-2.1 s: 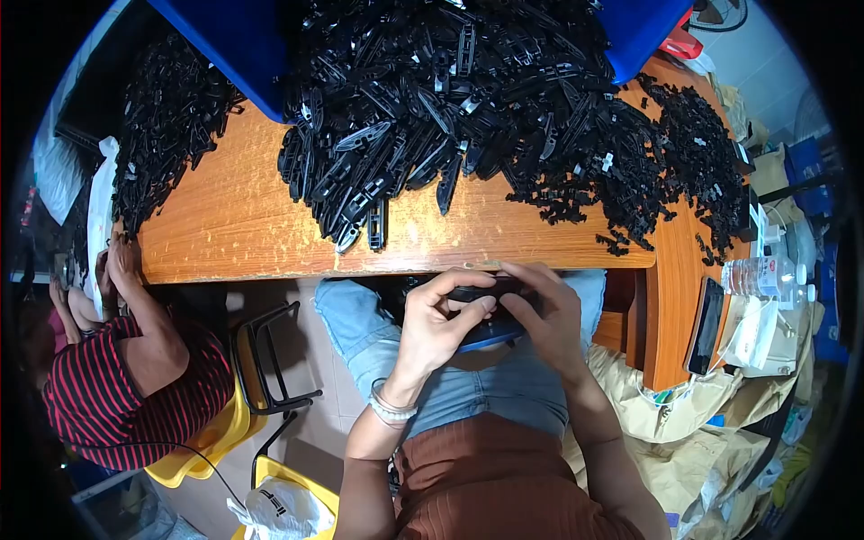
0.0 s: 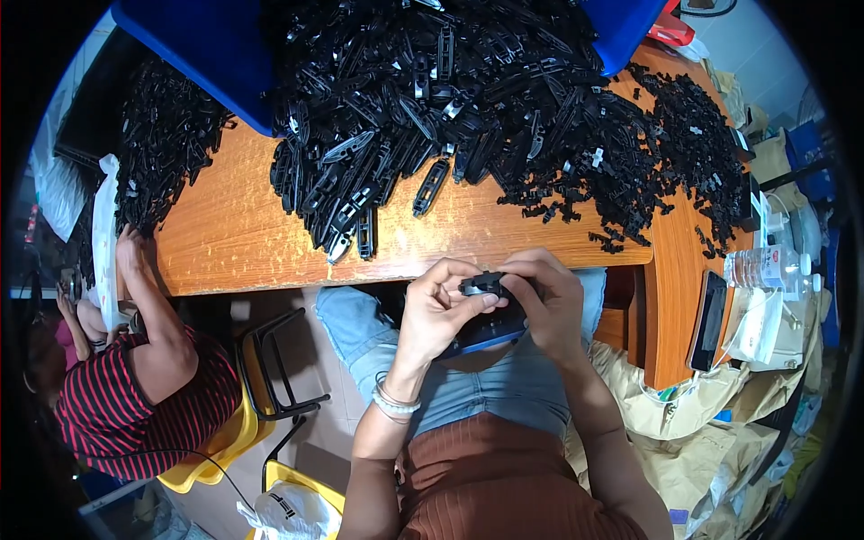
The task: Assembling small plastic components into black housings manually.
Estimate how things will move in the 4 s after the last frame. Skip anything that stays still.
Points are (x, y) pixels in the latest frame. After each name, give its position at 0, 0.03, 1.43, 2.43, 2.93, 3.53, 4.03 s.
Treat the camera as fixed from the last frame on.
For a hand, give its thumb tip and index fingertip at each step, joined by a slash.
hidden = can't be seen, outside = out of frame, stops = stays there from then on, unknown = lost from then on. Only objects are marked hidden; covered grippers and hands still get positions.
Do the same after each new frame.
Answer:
black plastic housing: (431, 188) (431, 188) (460, 220) (477, 275) (475, 269) hidden hidden
small black plastic insert: hidden hidden (537, 201) (492, 268) hidden hidden hidden
left hand: (489, 301)/(483, 273) (488, 299)/(481, 273) (449, 237)/(448, 224) (483, 282)/(475, 261) (481, 281)/(475, 264) (362, 231)/(349, 222) (419, 256)/(402, 247)
right hand: (507, 279)/(501, 271) (509, 280)/(503, 273) (539, 212)/(537, 202) (514, 265)/(513, 259) (504, 272)/(506, 251) (519, 279)/(508, 272) (547, 209)/(549, 200)

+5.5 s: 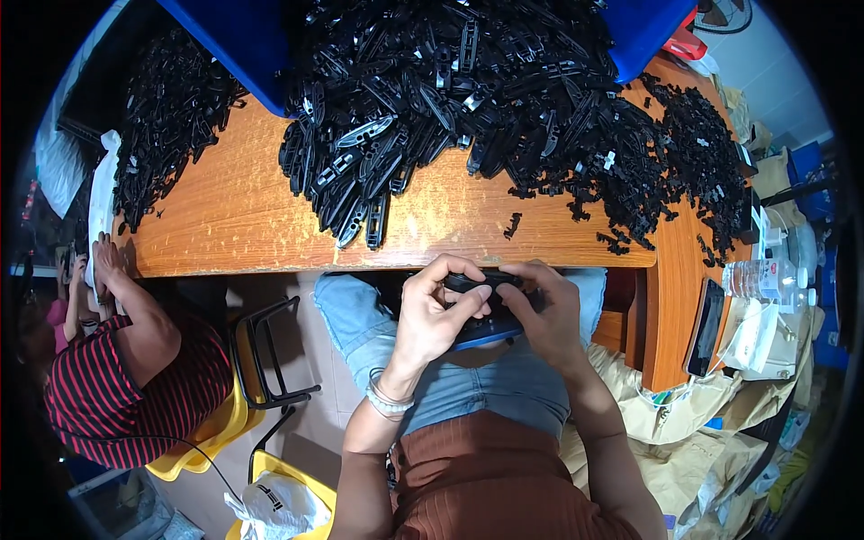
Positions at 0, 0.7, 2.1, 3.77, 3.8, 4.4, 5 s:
black plastic housing: hidden (390, 174) (480, 270) hidden hidden hidden hidden
black plastic housing: (377, 220) (377, 220) (377, 220) (483, 272) (486, 269) (477, 272) hidden
black plastic housing: hidden hidden (404, 175) (404, 175) (404, 175) (404, 175) (413, 201)
left hand: (480, 292)/(478, 275) (388, 188)/(376, 172) (482, 280)/(473, 265) (474, 281)/(471, 241) (477, 281)/(471, 237) (484, 280)/(484, 257) (421, 184)/(413, 162)
right hand: (504, 290)/(503, 270) (518, 225)/(516, 215) (504, 282)/(502, 259) (511, 261)/(505, 249) (510, 261)/(506, 248) (511, 269)/(506, 250) (546, 218)/(544, 213)

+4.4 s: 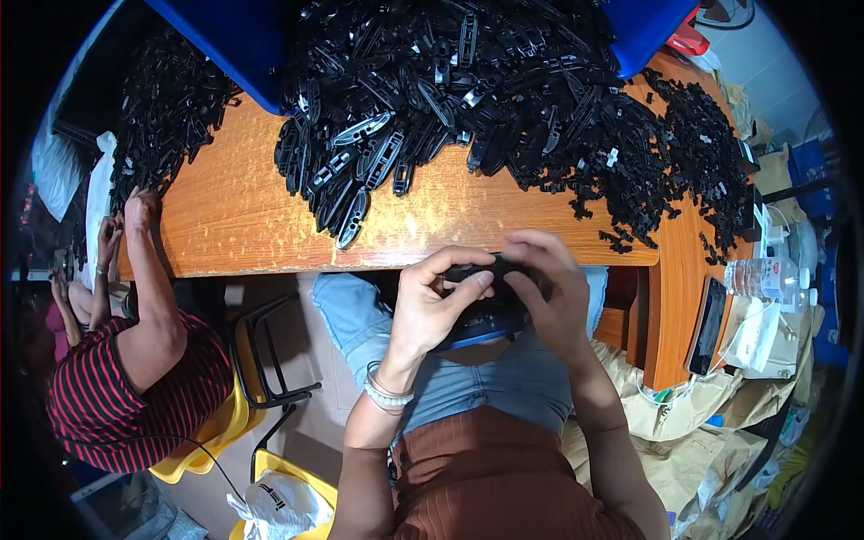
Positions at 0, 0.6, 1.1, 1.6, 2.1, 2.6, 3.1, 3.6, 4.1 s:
black plastic housing: (404, 174) (414, 200) (422, 221) (469, 262) (471, 265) (478, 300) hidden hidden hidden
black plastic housing: hidden hidden (409, 170) (409, 170) (409, 170) (409, 170) (415, 164) (461, 218) (480, 262)
small black plastic insert: hidden hidden (519, 230) (482, 256) hidden hidden hidden hidden hidden
small black plastic insert: hidden hidden hidden hidden hidden hidden (557, 209) (554, 207) (491, 259)
left hand: (488, 281)/(487, 257) (423, 181)/(415, 159) (431, 240)/(423, 219) (466, 273)/(463, 252) (473, 274)/(464, 257) (469, 297)/(477, 286) (419, 183)/(402, 171) (446, 226)/(446, 209) (483, 273)/(476, 248)
right hand: (515, 269)/(510, 250) (550, 216)/(549, 212) (529, 221)/(527, 202) (505, 259)/(498, 249) (497, 271)/(493, 253) (498, 304)/(494, 288) (564, 212)/(569, 203) (562, 220)/(567, 215) (516, 266)/(512, 259)

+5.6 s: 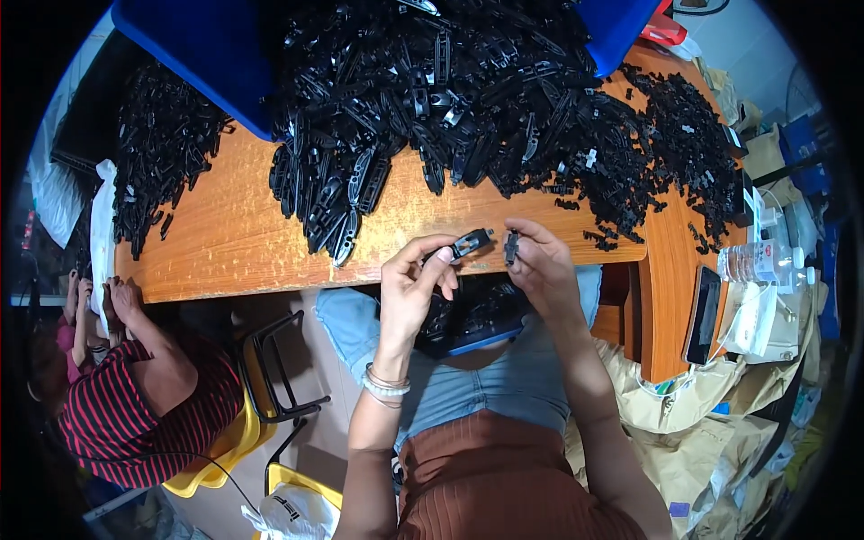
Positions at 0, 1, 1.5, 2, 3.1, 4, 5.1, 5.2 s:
black plastic housing: (460, 248) (463, 289) (460, 293) (470, 319) hidden hidden hidden hidden
black plastic housing: hidden hidden hidden hidden (445, 283) (462, 294) hidden hidden
left hand: (446, 251)/(452, 237) (483, 309)/(473, 271) (477, 301)/(472, 280) (459, 313)/(471, 297) (449, 291)/(440, 270) (464, 300)/(458, 288) (359, 248)/(346, 242) (361, 253)/(350, 247)
right hand: (522, 243)/(506, 222) (498, 288)/(492, 278) (496, 299)/(488, 286) (496, 319)/(492, 303) (485, 273)/(476, 266) (481, 304)/(481, 283) (509, 236)/(508, 230) (509, 237)/(508, 231)

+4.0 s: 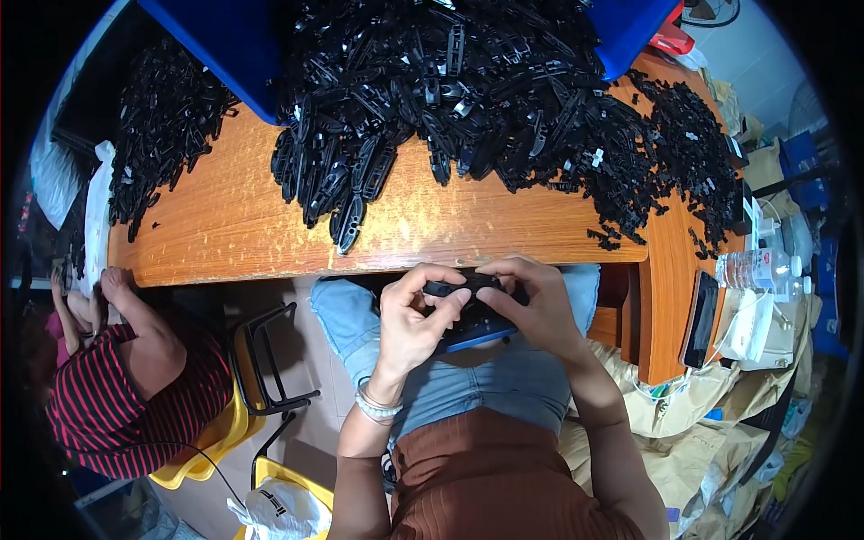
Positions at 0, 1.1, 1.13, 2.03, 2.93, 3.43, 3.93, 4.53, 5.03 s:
black plastic housing: (348, 224) (353, 226) (357, 227) (457, 270) (462, 286) hidden hidden hidden hidden
black plastic housing: hidden hidden hidden (393, 176) (393, 176) (395, 174) (447, 259) (468, 275) hidden
small black plastic insert: hidden hidden hidden (526, 206) (526, 206) (527, 205) (501, 245) hidden hidden
left hand: (463, 293)/(458, 280) (356, 237)/(344, 230) (359, 242)/(347, 235) (447, 274)/(441, 224) (462, 294)/(458, 276) (405, 189)/(392, 170) (457, 266)/(443, 249) (471, 287)/(470, 269) (376, 239)/(368, 224)
right hand: (481, 297)/(482, 275) (510, 230)/(510, 223) (509, 231)/(510, 225) (481, 271)/(471, 259) (485, 293)/(483, 270) (526, 219)/(527, 209) (516, 252)/(507, 237) (491, 286)/(488, 257) (557, 208)/(556, 193)

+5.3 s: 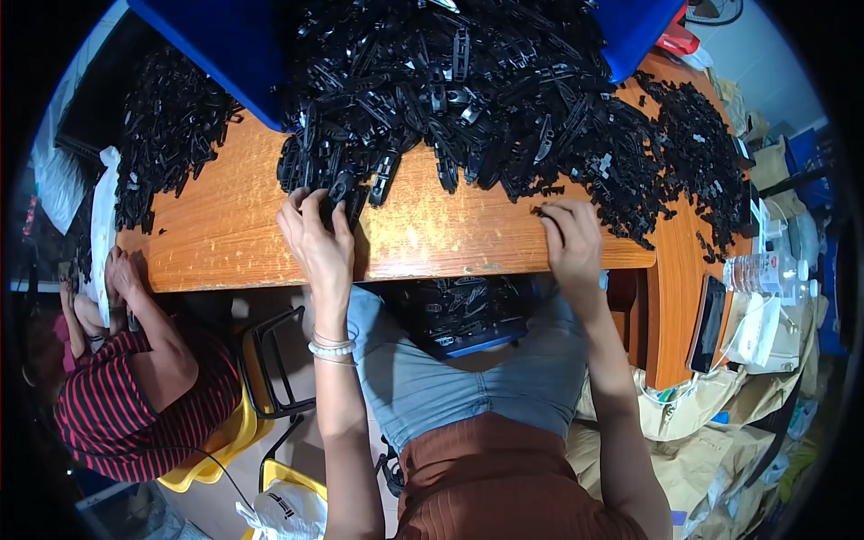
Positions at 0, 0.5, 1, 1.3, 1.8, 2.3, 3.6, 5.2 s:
black plastic housing: (335, 197) (439, 242) (466, 268) (476, 277) hidden hidden hidden hidden
black plastic housing: (383, 178) (383, 178) (383, 178) (383, 178) (381, 179) (467, 255) (477, 287) hidden
black plastic housing: hidden (351, 215) (351, 215) (351, 215) (351, 215) (351, 215) (351, 215) (489, 283)
small black plastic insert: hidden (534, 218) (480, 264) hidden hidden hidden hidden hidden
small black plastic insert: hidden hidden hidden hidden (542, 221) (521, 256) hidden hidden
small black plastic insert: hidden hidden hidden hidden hidden (539, 210) (539, 210) (497, 276)
left hand: (338, 207)/(322, 190) (445, 251)/(434, 235) (478, 277)/(474, 256) (472, 286)/(474, 269) (377, 192)/(361, 183) (458, 268)/(449, 248) (481, 296)/(475, 278) (496, 293)/(490, 263)
right hand: (553, 216)/(553, 206) (543, 225)/(543, 217) (503, 270)/(496, 258) (493, 291)/(489, 266) (547, 225)/(550, 220) (530, 248)/(517, 238) (503, 294)/(499, 271) (519, 276)/(513, 263)

